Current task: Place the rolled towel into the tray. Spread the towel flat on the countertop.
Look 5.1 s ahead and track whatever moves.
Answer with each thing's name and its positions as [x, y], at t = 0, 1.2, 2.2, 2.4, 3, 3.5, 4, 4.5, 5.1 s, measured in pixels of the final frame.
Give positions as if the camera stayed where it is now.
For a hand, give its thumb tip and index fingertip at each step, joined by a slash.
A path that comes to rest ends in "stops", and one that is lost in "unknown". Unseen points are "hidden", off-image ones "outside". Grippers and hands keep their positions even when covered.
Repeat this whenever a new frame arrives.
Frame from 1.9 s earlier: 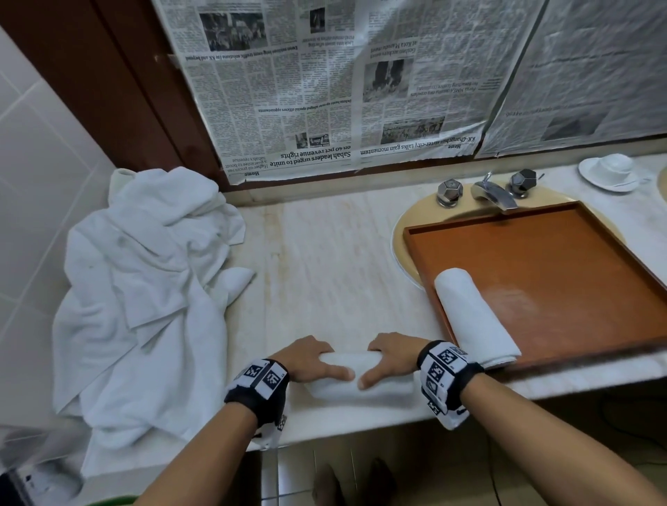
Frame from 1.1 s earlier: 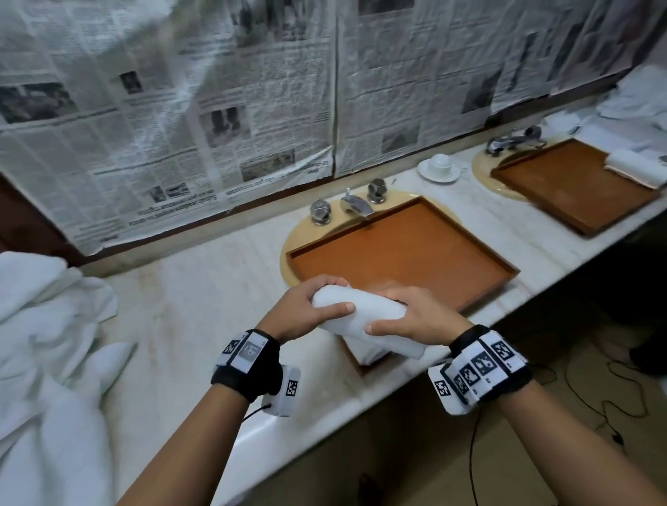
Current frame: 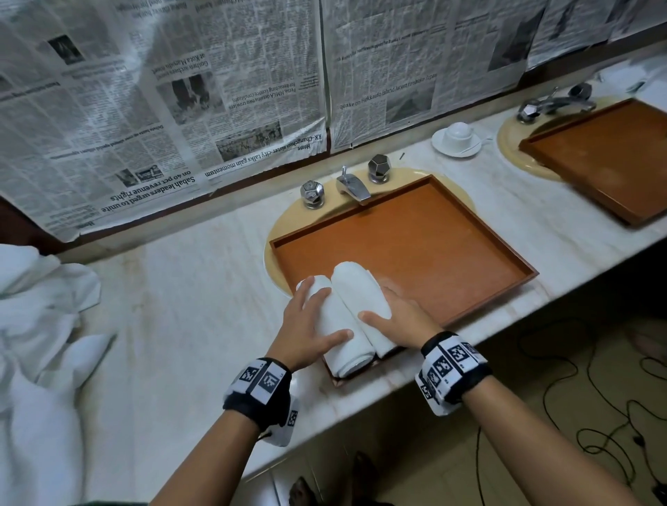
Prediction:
white hand towel: hidden hidden hidden hidden outside outside [42, 440] [117, 447] [94, 445]
left hand: [351, 331]/[328, 288] [349, 331]/[326, 287] [228, 367]/[210, 332] [115, 407]/[93, 375] outside outside outside [103, 384]/[103, 354] outside
right hand: [361, 313]/[371, 288] [373, 291]/[374, 297] [274, 315]/[281, 293] [157, 381]/[170, 347] outside outside [103, 419]/[103, 416] [108, 376]/[122, 378] [220, 379]/[228, 408]

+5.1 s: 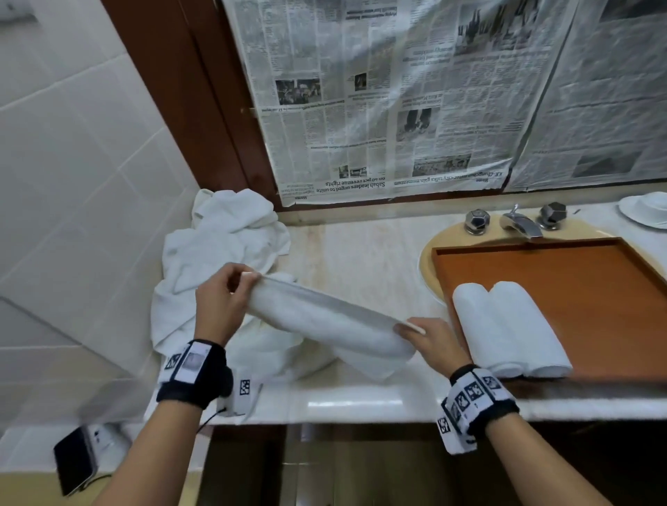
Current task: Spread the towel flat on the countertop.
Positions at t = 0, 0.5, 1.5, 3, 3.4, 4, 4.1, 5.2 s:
white hand towel: [318, 329] [322, 374] [323, 409] [346, 314] [351, 302] [353, 313] [353, 313] [358, 316]
left hand: [256, 275]/[256, 279] [316, 372]/[311, 374] [248, 300]/[248, 299] [282, 227]/[281, 231] [298, 233]/[299, 235] [343, 262]/[343, 252] [338, 263]/[338, 251] [378, 240]/[374, 238]
right hand: [396, 328]/[405, 348] [381, 367]/[377, 369] [439, 310]/[443, 320] [406, 222]/[408, 224] [398, 227]/[397, 228] [347, 266]/[349, 255] [350, 266]/[351, 255] [413, 275]/[410, 276]

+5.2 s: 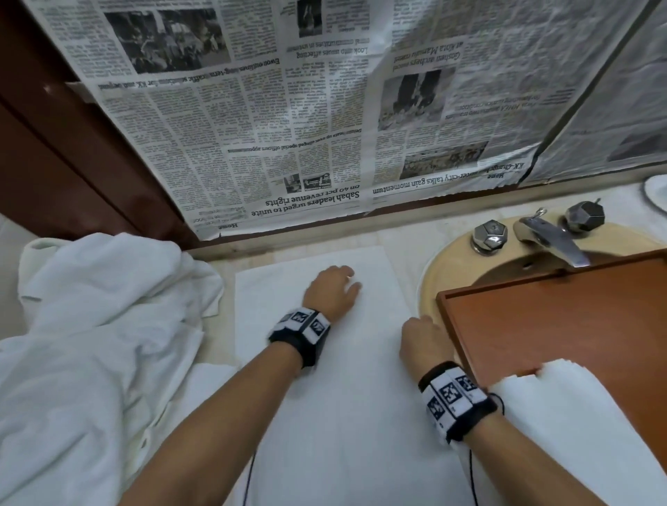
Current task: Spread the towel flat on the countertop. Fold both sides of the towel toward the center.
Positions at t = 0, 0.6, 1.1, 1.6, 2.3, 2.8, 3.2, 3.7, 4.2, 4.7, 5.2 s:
white hand towel: [344, 407] [367, 393] [361, 399] [278, 412] [267, 427] [263, 427] [257, 427] [274, 425] [332, 415] [313, 445] [329, 413]
left hand: [358, 283]/[350, 274] [391, 274]/[385, 274] [383, 262]/[389, 263] [267, 277]/[264, 271] [234, 310]/[234, 285] [225, 306]/[225, 282] [225, 308]/[223, 284] [243, 304]/[251, 284] [293, 295]/[285, 299] [288, 323]/[286, 332] [274, 323]/[276, 326]
right hand: [416, 336]/[410, 332] [412, 332]/[414, 324] [413, 325]/[417, 328] [290, 335]/[295, 336] [250, 369]/[257, 373] [243, 363]/[250, 367] [239, 363]/[245, 364] [279, 401]/[294, 364] [340, 376]/[351, 354] [312, 390]/[315, 387] [297, 455]/[295, 439]

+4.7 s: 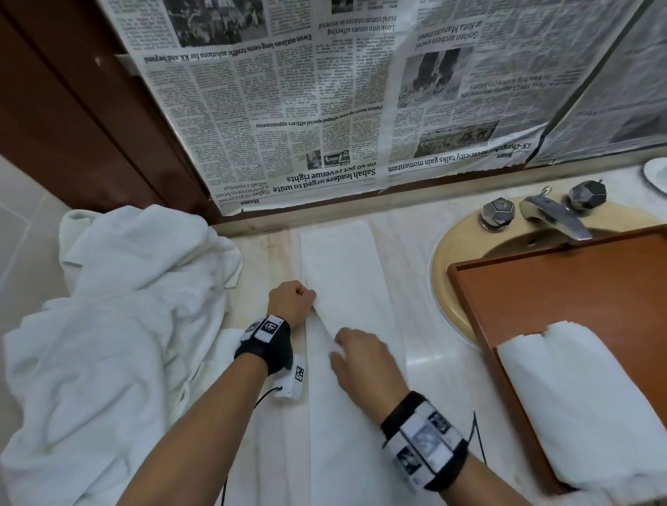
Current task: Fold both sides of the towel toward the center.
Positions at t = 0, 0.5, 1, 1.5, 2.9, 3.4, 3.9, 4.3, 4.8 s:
white hand towel: [339, 396] [351, 371] [344, 384] [344, 384] [353, 432] [350, 439] [351, 442] [359, 435] [361, 437]
left hand: [307, 294]/[306, 302] [294, 294]/[296, 297] [317, 293]/[315, 271] [325, 306]/[317, 278] [305, 387]/[304, 382] [310, 399]/[307, 390] [318, 407]/[314, 382] [314, 401]/[308, 374] [317, 404]/[311, 369]
right hand: [336, 349]/[338, 347] [321, 409]/[318, 396] [346, 352]/[354, 335] [362, 380]/[371, 368] outside outside [395, 414]/[400, 419] [397, 401]/[410, 406] [391, 386]/[395, 351]

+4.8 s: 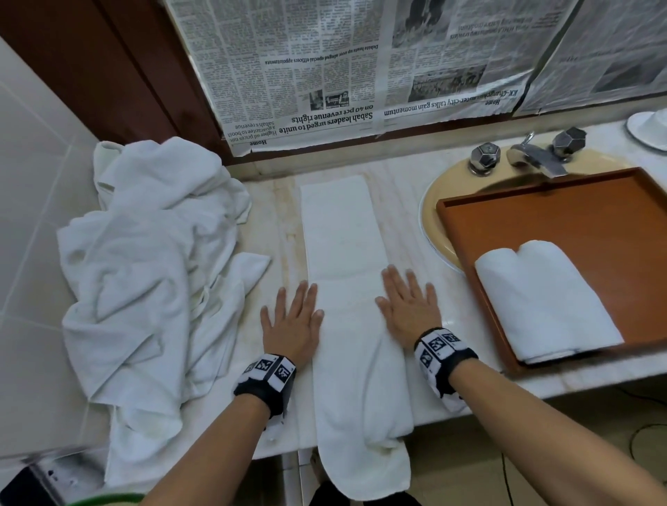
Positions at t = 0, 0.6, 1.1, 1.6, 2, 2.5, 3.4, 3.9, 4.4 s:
white hand towel: [352, 329] [352, 329] [352, 329] [355, 314] [353, 298] [358, 298] [363, 305] [365, 309] [371, 307]
left hand: [317, 311]/[312, 285] [334, 330]/[324, 300] [343, 349]/[333, 316] [341, 311]/[323, 281] [339, 292]/[327, 265] [338, 306]/[325, 278] [338, 335]/[334, 310] [350, 341]/[339, 312] [349, 343]/[338, 312]
right hand: [382, 298]/[386, 272] [391, 324]/[394, 295] [401, 345]/[402, 312] [377, 316]/[379, 287] [366, 299]/[367, 274] [381, 335]/[375, 305] [430, 364]/[432, 365] [430, 440]/[427, 411] [475, 411]/[478, 408]

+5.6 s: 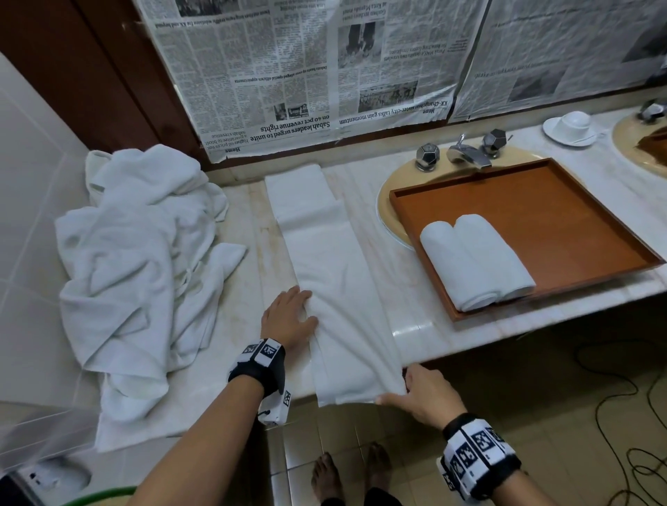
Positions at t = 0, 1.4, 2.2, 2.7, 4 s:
left hand: [318, 317]/[308, 290] [315, 339]/[303, 320] [320, 369]/[316, 376] [317, 366]/[317, 373] [327, 344]/[323, 319]
right hand: [376, 399]/[400, 387] [362, 301]/[363, 277] [351, 338]/[350, 311] [351, 339]/[350, 311] [341, 352]/[340, 326]

